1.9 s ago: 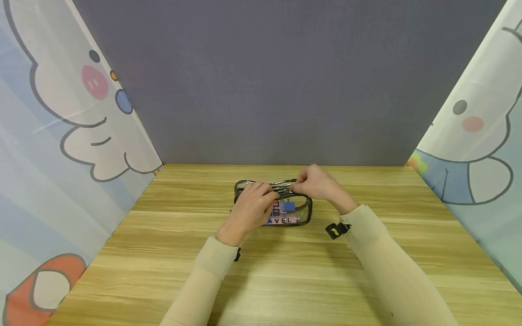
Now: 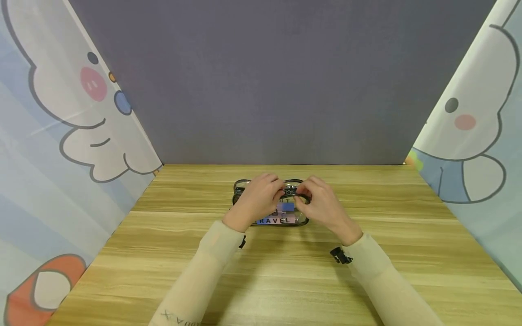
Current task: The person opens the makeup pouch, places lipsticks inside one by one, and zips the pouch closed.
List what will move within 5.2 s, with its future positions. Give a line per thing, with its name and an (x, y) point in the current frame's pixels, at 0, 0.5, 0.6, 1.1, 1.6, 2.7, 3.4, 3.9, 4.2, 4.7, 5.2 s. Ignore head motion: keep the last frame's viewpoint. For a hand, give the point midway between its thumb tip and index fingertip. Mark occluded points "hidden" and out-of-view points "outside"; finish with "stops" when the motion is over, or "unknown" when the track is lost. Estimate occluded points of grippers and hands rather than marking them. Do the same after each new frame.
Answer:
left hand: (284, 193) (290, 192) (291, 191) (293, 192) (282, 192) (273, 193) (272, 192) (271, 190) (270, 191) (266, 193) (262, 192)
right hand: (297, 200) (296, 200) (296, 200) (297, 200) (296, 200) (298, 201) (293, 200) (280, 202) stops

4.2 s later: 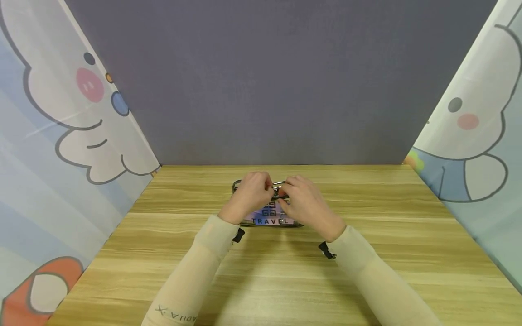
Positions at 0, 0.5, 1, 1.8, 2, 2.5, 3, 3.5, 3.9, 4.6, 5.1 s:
left hand: (269, 191) (266, 193) (261, 193) (256, 192) (255, 192) (248, 191) (245, 191) stops
right hand: (280, 202) (281, 203) (281, 203) (282, 203) (282, 203) (281, 203) (281, 203) (281, 203) (276, 203) (258, 203) (256, 202)

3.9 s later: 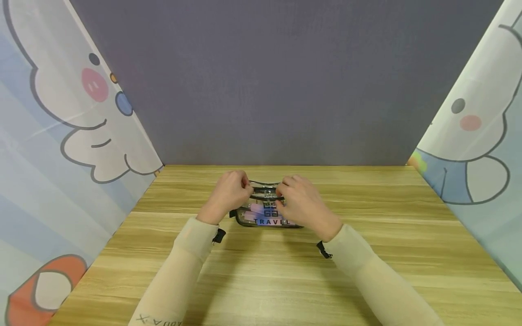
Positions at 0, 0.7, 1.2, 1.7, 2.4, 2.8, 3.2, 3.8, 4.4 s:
left hand: (245, 190) (245, 190) (246, 190) (244, 190) (233, 190) stops
right hand: (278, 203) (260, 203) (258, 202) (259, 203) (258, 202) (258, 202) (258, 202) (247, 199) (244, 198)

